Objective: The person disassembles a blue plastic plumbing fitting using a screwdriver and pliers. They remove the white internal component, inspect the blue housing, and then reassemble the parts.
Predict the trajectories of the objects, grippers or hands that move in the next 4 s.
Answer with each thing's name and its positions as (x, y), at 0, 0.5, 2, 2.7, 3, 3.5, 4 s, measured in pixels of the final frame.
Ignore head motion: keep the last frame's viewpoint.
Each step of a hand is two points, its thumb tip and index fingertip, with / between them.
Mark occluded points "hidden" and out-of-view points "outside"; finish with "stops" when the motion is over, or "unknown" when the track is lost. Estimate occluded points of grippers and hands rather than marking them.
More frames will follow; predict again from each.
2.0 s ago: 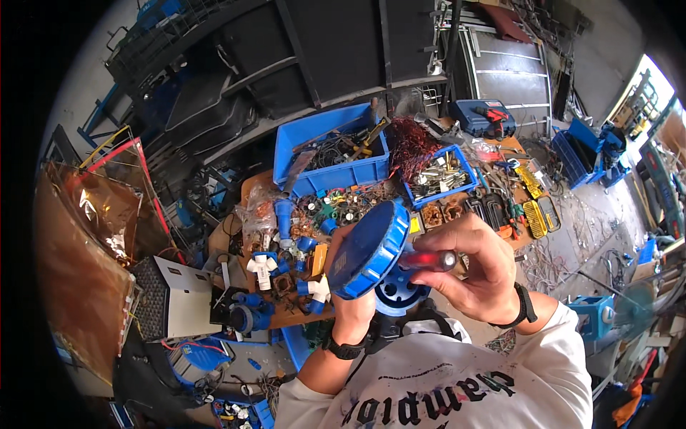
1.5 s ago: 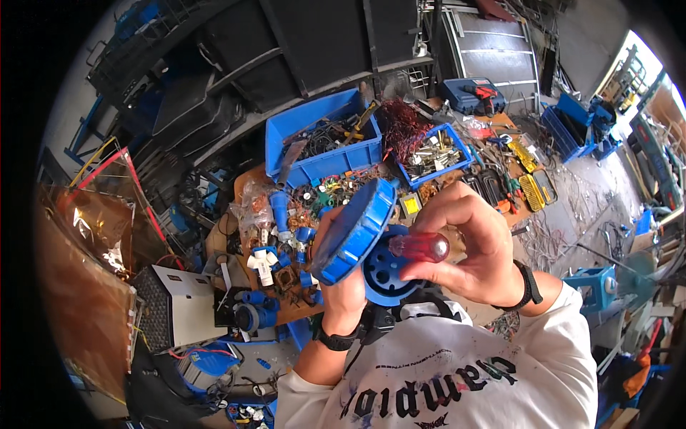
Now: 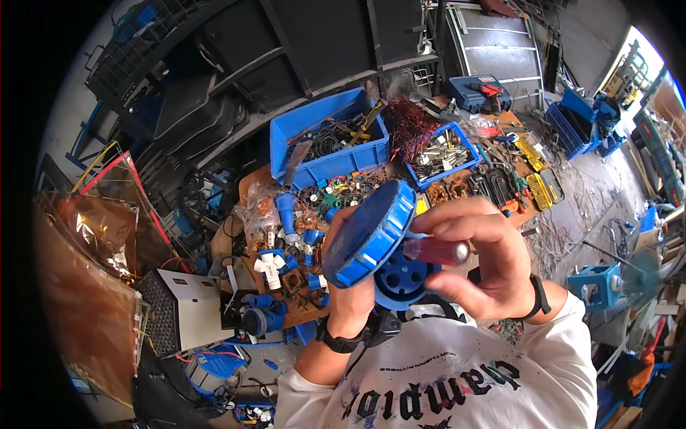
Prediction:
blue plastic socket fitting with hinged lid: (384, 255) (373, 258) (326, 270) (326, 279) (339, 268) (346, 268) (353, 267)
red-handled screwdriver: (423, 249) (471, 257) (464, 281) (478, 280) (480, 272) (454, 285) (422, 303)
left hand: (378, 229)/(373, 211) (355, 236)/(353, 212) (281, 258)/(303, 221) (262, 281)/(302, 223) (302, 253)/(315, 224) (350, 266)/(317, 226) (332, 256)/(327, 227)
right hand: (428, 283)/(442, 230) (491, 280)/(525, 236) (507, 302)/(540, 242) (526, 306)/(559, 238) (525, 299)/(557, 235) (479, 318)/(528, 261) (428, 335)/(454, 297)

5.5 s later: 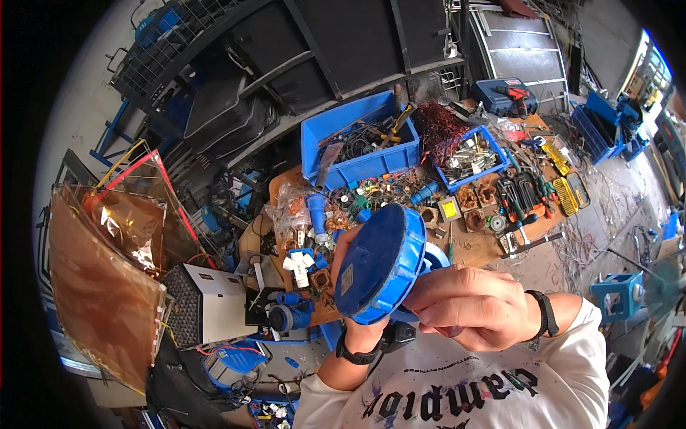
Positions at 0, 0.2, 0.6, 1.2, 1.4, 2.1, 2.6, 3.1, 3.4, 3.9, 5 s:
blue plastic socket fitting with hinged lid: (390, 268) (388, 266) (392, 262) (391, 255) (391, 257) (392, 253) (391, 252) (390, 255) (384, 254) stops
red-handled screwdriver: (437, 320) (431, 308) (422, 302) (407, 292) (417, 285) (419, 283) (418, 287) (414, 291) (412, 295) (403, 294) (404, 279)
left hand: (400, 260)/(378, 234) (400, 257)/(371, 227) (396, 254)/(378, 228) (394, 244)/(383, 222) (400, 246)/(386, 228) (386, 237)/(377, 223) (383, 236)/(380, 226) (399, 247)/(374, 224) (391, 247)/(366, 225) (380, 243)/(370, 226) (382, 240)/(370, 225)
right hand: (432, 320)/(421, 312) (422, 330)/(421, 310) (421, 327)/(400, 323) (424, 320)/(412, 301) (413, 335)/(408, 300) (421, 304)/(419, 283) (410, 319)/(422, 271) (403, 323)/(416, 265) (406, 309)/(387, 276) (400, 314)/(393, 287) (402, 300)/(398, 269)

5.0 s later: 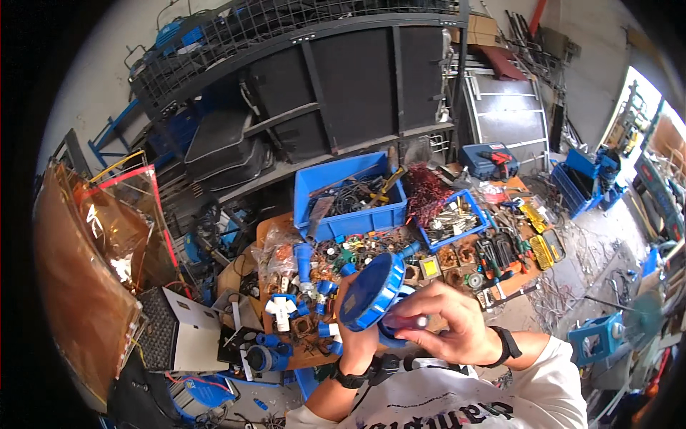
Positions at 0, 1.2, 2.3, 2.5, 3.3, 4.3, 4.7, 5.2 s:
blue plastic socket fitting with hinged lid: (378, 299) (386, 295) (456, 280) (469, 283) (485, 274) (480, 277) stops
red-handled screwdriver: (405, 321) (418, 311) (554, 224) (560, 225) (560, 237) (548, 260) (543, 248) (547, 255)
left hand: (378, 290)/(368, 276) (384, 282)/(377, 271) (427, 292)/(424, 253) (441, 303)/(433, 255) (477, 272)/(446, 246) (470, 270)/(448, 255) stops
right hand: (401, 338)/(401, 312) (417, 327)/(411, 299) (565, 235)/(577, 183) (570, 239)/(584, 188) (553, 256)/(562, 224) (538, 269)/(544, 257) (536, 261)/(541, 241) (541, 263)/(543, 251)

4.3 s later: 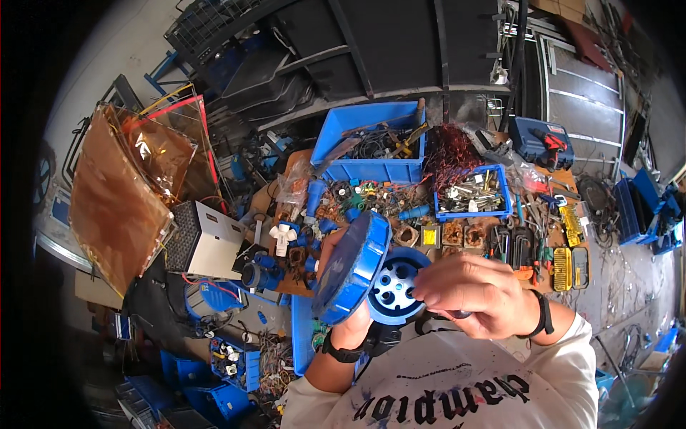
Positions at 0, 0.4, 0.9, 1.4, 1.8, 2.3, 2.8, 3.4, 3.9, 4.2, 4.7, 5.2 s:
blue plastic socket fitting with hinged lid: (375, 276) (378, 275) (368, 277) (343, 279) (340, 275) (340, 276) (358, 271) (364, 259) (367, 254) (370, 253) (372, 260) (365, 272)
red-handled screwdriver: (446, 306) (449, 287) (444, 301) (510, 281) (472, 250) (439, 256) (451, 265) (407, 279) (401, 276) (403, 277) (406, 279) (409, 291)
left hand: (350, 264)/(356, 236) (361, 261)/(356, 236) (353, 262)/(351, 237) (285, 269)/(330, 235) (261, 265)/(313, 235) (259, 272)/(317, 228) (325, 266)/(336, 227) (356, 251)/(345, 227) (362, 246)/(349, 221) (377, 247)/(350, 219) (365, 244)/(352, 228) (350, 260)/(335, 231)
right hand: (431, 309)/(428, 300) (439, 296)/(435, 276) (441, 304)/(424, 292) (544, 301)/(610, 250) (456, 259)/(466, 242) (420, 264)/(407, 239) (415, 279)/(420, 232) (393, 298)/(395, 261) (385, 293)/(396, 262) (391, 293)/(407, 264) (393, 296)/(412, 273) (390, 309)/(403, 273)

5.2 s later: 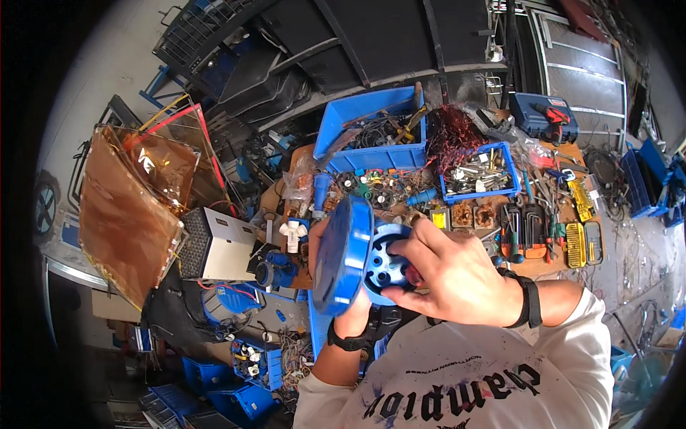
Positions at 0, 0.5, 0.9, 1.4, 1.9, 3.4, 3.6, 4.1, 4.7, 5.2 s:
blue plastic socket fitting with hinged lid: (369, 260) (357, 290) (356, 286) (338, 265) (355, 250) (352, 244) (351, 246) (361, 243) (366, 251) (331, 266)
red-handled screwdriver: (415, 276) (453, 295) (440, 296) (444, 268) (440, 257) (432, 264) (431, 264) (438, 259) (451, 253) (424, 269)
left hand: (352, 248)/(336, 221) (328, 282)/(319, 247) (293, 297)/(324, 232) (266, 266)/(314, 221) (275, 235)/(329, 209) (289, 262)/(309, 212) (295, 279)/(311, 208) (302, 305)/(312, 199) (350, 284)/(324, 206) (323, 298)/(285, 228)
right hand: (397, 295)/(407, 257) (410, 308)/(413, 268) (407, 315)/(401, 267) (417, 312)/(408, 230) (416, 296)/(405, 229) (405, 291)/(401, 233) (406, 291)/(399, 232) (410, 286)/(403, 226) (425, 280)/(412, 214) (388, 302)/(377, 227)

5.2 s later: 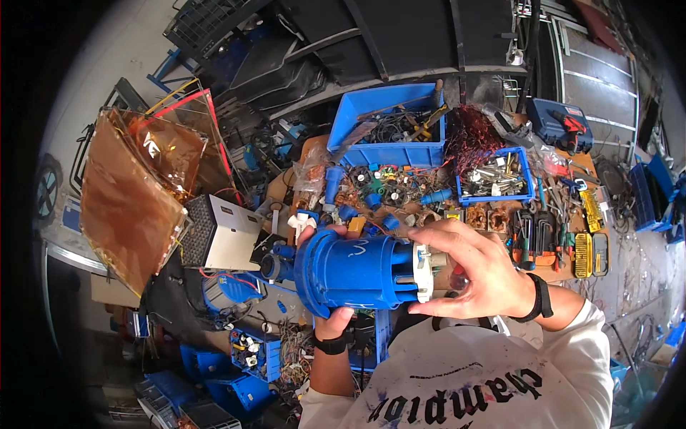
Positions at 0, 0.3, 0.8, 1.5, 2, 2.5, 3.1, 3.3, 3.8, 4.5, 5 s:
blue plastic socket fitting with hinged lid: (360, 272) (329, 266) (335, 253) (331, 251) (325, 256) (315, 268) (289, 268) (282, 267) (268, 263) (262, 256) (260, 279)
red-handled screwdriver: (459, 280) (425, 275) (374, 254) (356, 273) (348, 283) (337, 297) (320, 303) (328, 308) (354, 300) (369, 290) (376, 297)
left hand: (351, 306)/(307, 227) (323, 303)/(290, 224) (360, 295)/(311, 207) (363, 270)/(324, 219) (357, 278)/(319, 226) (347, 292)/(306, 235) (315, 301)/(298, 233) (292, 304)/(280, 228) (253, 284)/(274, 217) (231, 260)/(280, 215) (240, 306)/(271, 232)
right hand: (418, 311)/(415, 234) (382, 303)/(374, 230) (353, 277)/(337, 220) (329, 287)/(322, 211) (319, 294)/(319, 220) (311, 307)/(312, 236) (293, 315)/(290, 259) (303, 300)/(303, 275) (330, 289)/(331, 275) (341, 279)/(346, 265) (348, 288)/(353, 275)

